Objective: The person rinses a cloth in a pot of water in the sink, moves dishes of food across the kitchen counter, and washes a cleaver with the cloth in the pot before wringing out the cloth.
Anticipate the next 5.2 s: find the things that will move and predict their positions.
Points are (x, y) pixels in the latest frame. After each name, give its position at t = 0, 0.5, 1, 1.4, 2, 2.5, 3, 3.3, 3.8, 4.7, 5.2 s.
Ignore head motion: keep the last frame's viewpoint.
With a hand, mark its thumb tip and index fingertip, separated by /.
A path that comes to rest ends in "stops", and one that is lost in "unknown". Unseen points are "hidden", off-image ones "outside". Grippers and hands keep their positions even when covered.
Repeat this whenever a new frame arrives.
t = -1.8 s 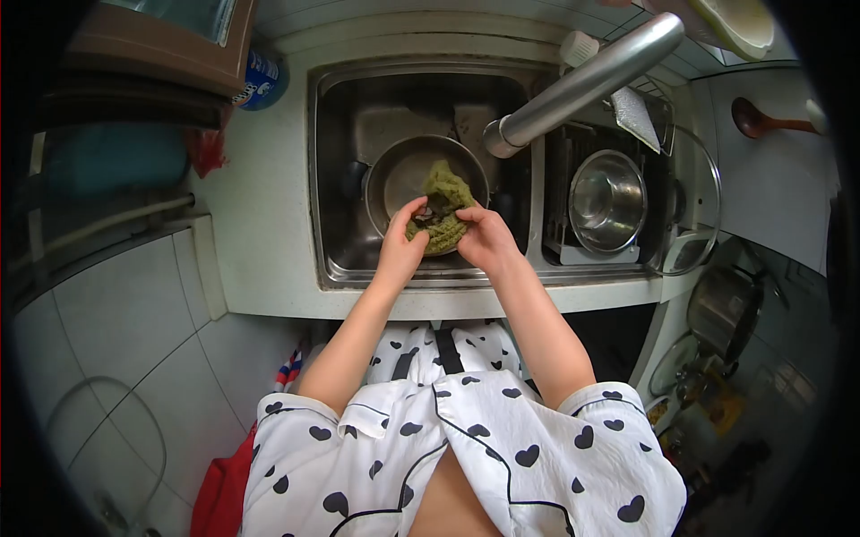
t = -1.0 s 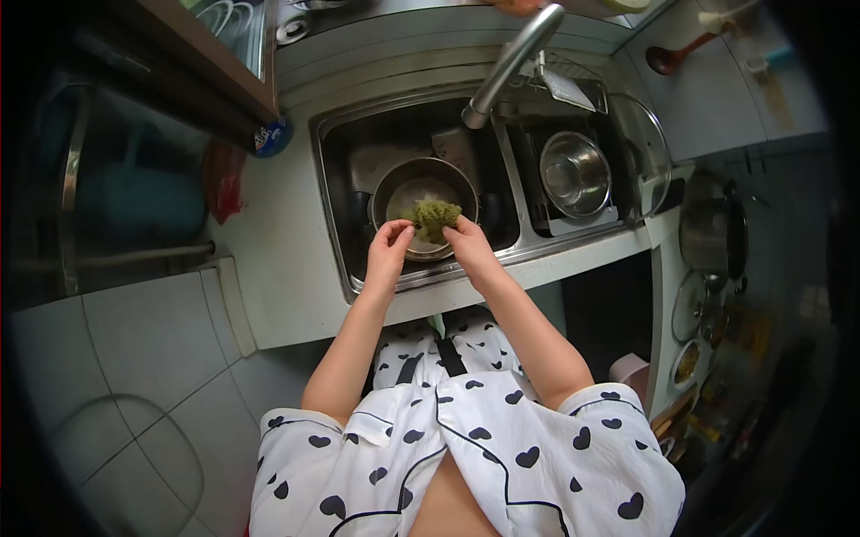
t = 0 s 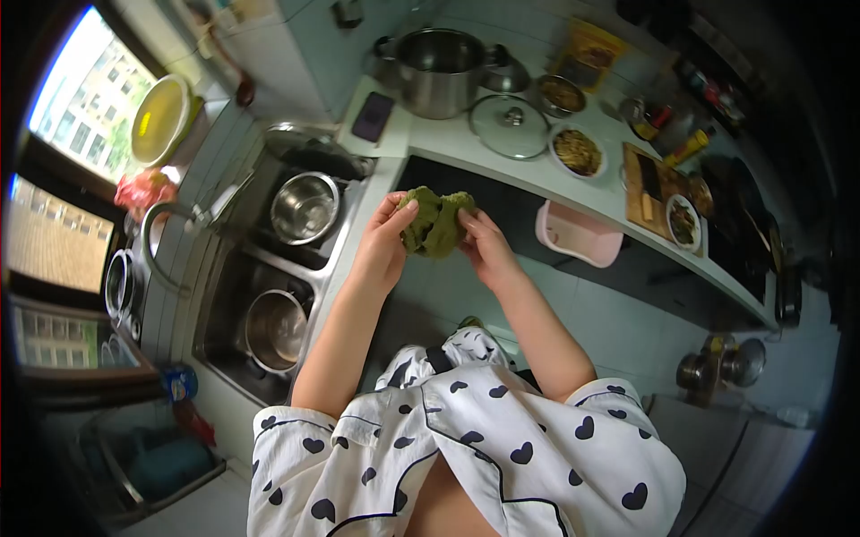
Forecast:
green cloth: (434, 222) (575, 214) (605, 209) (626, 195) (595, 202) stops
white bowl of stir-fried cabbage: (576, 152) (576, 152) (576, 152) (576, 152) (576, 152) (576, 151) (572, 154) (581, 149) (623, 148) (739, 272) (749, 296)
left hand: (410, 204)/(411, 201) (575, 176)/(574, 177) (582, 186)/(580, 184) (604, 189)/(603, 185) (602, 212)/(608, 200) (550, 160)/(543, 156) (541, 153)/(535, 153) (553, 148)/(547, 147) (593, 121)/(590, 138) (724, 242)/(716, 248) (744, 271)/(737, 275)
right hand: (459, 213)/(456, 204) (595, 226)/(600, 200) (636, 208)/(637, 205) (649, 189)/(651, 188) (615, 209)/(615, 199) (597, 177)/(596, 176) (595, 172)/(593, 171) (604, 169)/(600, 165) (646, 172)/(643, 169) (754, 293)/(748, 288) (755, 319)/(751, 314)

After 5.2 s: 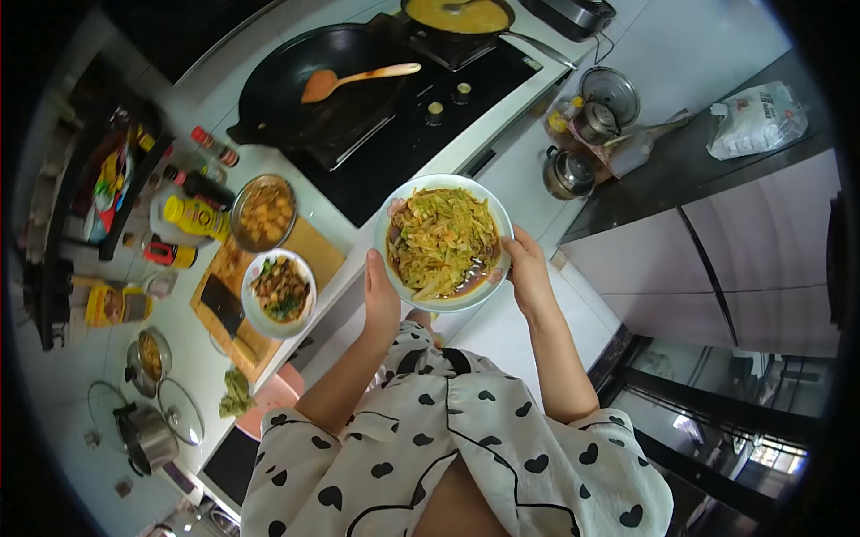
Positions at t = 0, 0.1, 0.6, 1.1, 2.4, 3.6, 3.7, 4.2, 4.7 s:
white bowl of stir-fried cabbage: (442, 243) (457, 217) (509, 146) (568, 120) (561, 49) (531, 29) stops
left hand: (373, 251)/(389, 241) (392, 223)/(410, 216) (462, 149)/(469, 153) (544, 134)/(534, 142) (553, 59)/(546, 66) (548, 36)/(532, 38) (551, 22)/(538, 27) outside (511, 46)/(493, 42)
right hand: (506, 239)/(494, 228) (518, 212)/(507, 201) (553, 140)/(541, 135) (597, 104)/(588, 102) (575, 33)/(568, 34) (549, 24)/(546, 24) (557, 12)/(549, 18) unknown

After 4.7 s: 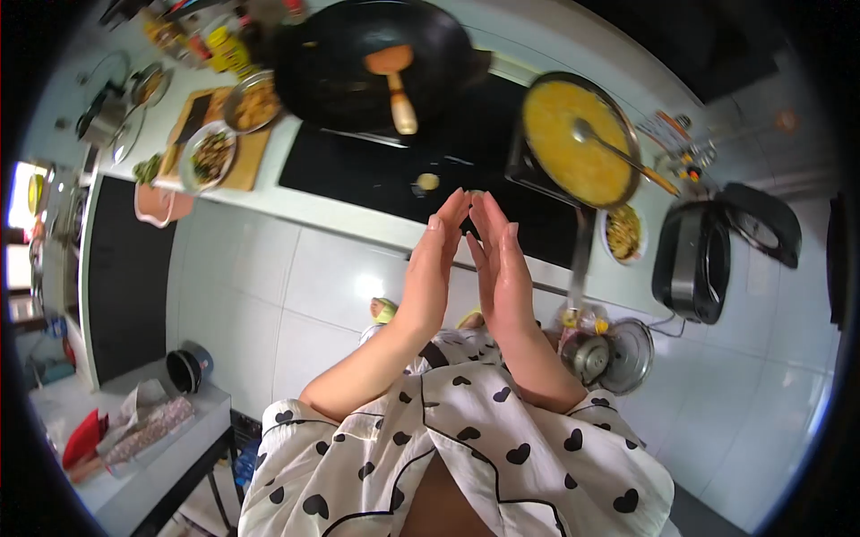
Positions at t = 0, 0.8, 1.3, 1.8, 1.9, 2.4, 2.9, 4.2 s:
steel bowl of yellow vegetable strips: (152, 86) (152, 86) (152, 86) (152, 86) (152, 86) (152, 87) (158, 90) (149, 183)
left hand: (434, 219)/(462, 193) (142, 170)/(172, 151) (106, 143)/(127, 132) (101, 127)/(117, 120) (106, 122)/(120, 117) (134, 95)/(137, 93) (139, 99)/(142, 93) unknown
right hand: (518, 227)/(488, 198) (176, 140)/(189, 134) (117, 114)/(132, 114) (112, 120)/(124, 115) (115, 117)/(127, 112) (144, 96)/(158, 92) (152, 98)/(165, 90) (135, 210)/(155, 180)

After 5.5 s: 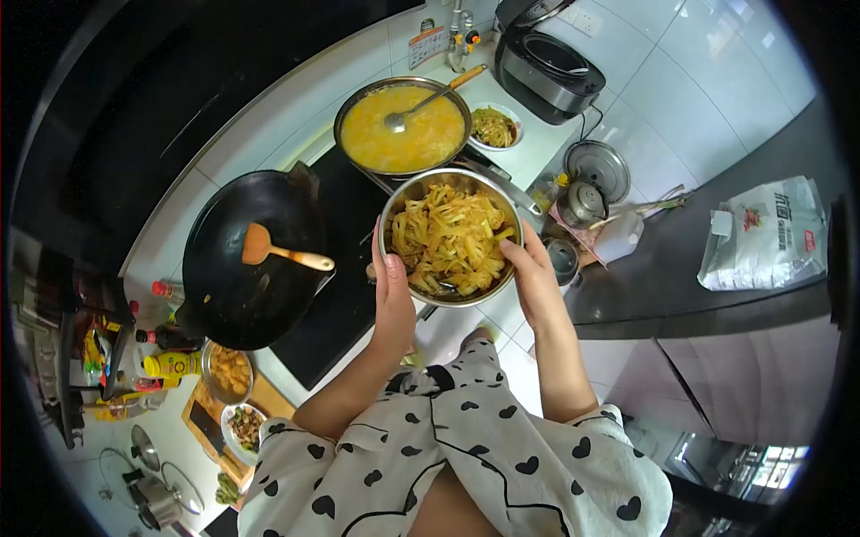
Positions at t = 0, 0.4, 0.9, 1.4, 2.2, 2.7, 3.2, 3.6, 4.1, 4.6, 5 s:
steel bowl of yellow vegetable strips: (450, 238) (550, 141) (573, 150) (545, 163) (534, 152) stops
left hand: (390, 251)/(385, 218) (526, 151)/(496, 139) (561, 161)/(538, 158) (536, 173)/(515, 171) (526, 163)/(509, 163) (542, 178)/(517, 176) (592, 155)/(564, 143) (520, 278)/(493, 241) (349, 499)/(334, 454) (276, 513)/(270, 483) (223, 502)/(226, 480)
right hand: (505, 243)/(504, 211) (579, 138)/(567, 126) (593, 146)/(582, 136) (562, 160)/(550, 149) (551, 145)/(540, 135) (557, 148)/(553, 142) (604, 122)/(589, 117) (561, 230)/(543, 199) (383, 462)/(360, 426) (278, 482)/(270, 459) unknown

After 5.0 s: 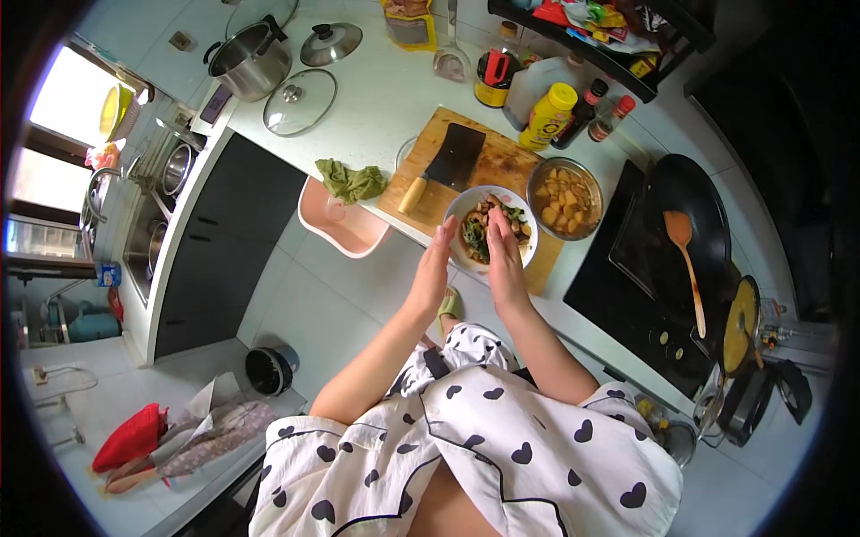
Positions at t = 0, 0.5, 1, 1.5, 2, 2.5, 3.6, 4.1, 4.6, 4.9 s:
white bowl of meat and greens: (490, 230) (491, 230) (494, 241) (492, 240) (476, 238) (475, 246) (589, 423) (643, 415) (668, 394) (672, 386)
left hand: (438, 229)/(453, 219) (456, 188)/(461, 192) (455, 217)/(466, 206) (457, 209)/(467, 201) (437, 212)/(442, 206) (445, 190)/(447, 203) (602, 393)/(590, 391) (651, 381)/(639, 385) (667, 375)/(656, 373) (666, 379)/(657, 375)

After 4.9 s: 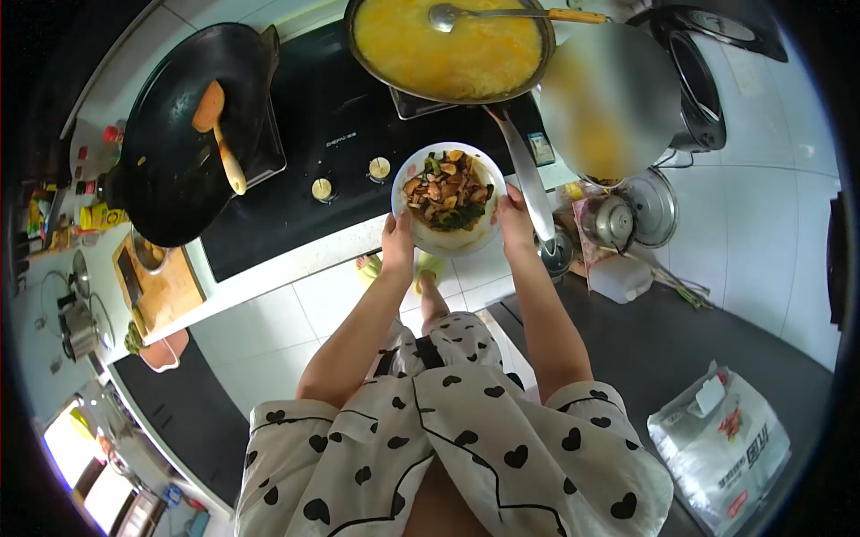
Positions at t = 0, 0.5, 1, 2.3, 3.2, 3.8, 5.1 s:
white bowl of meat and greens: (449, 196) (447, 176) stops
steel dish of potatoes: (149, 252) (149, 252) (149, 252) (149, 252) (149, 252) (151, 235) (156, 237)
left hand: (403, 210)/(405, 210) (412, 212)/(405, 200) (409, 237)/(398, 223) (150, 355)/(162, 328) (120, 300)/(126, 286) (127, 301)/(122, 293) (121, 303)/(120, 298)
right hand: (499, 198)/(495, 187) (498, 182)/(500, 166) (486, 214)/(502, 199) (161, 338)/(173, 310) (174, 275)/(187, 256) (181, 263)/(190, 251) (181, 279)/(189, 260)

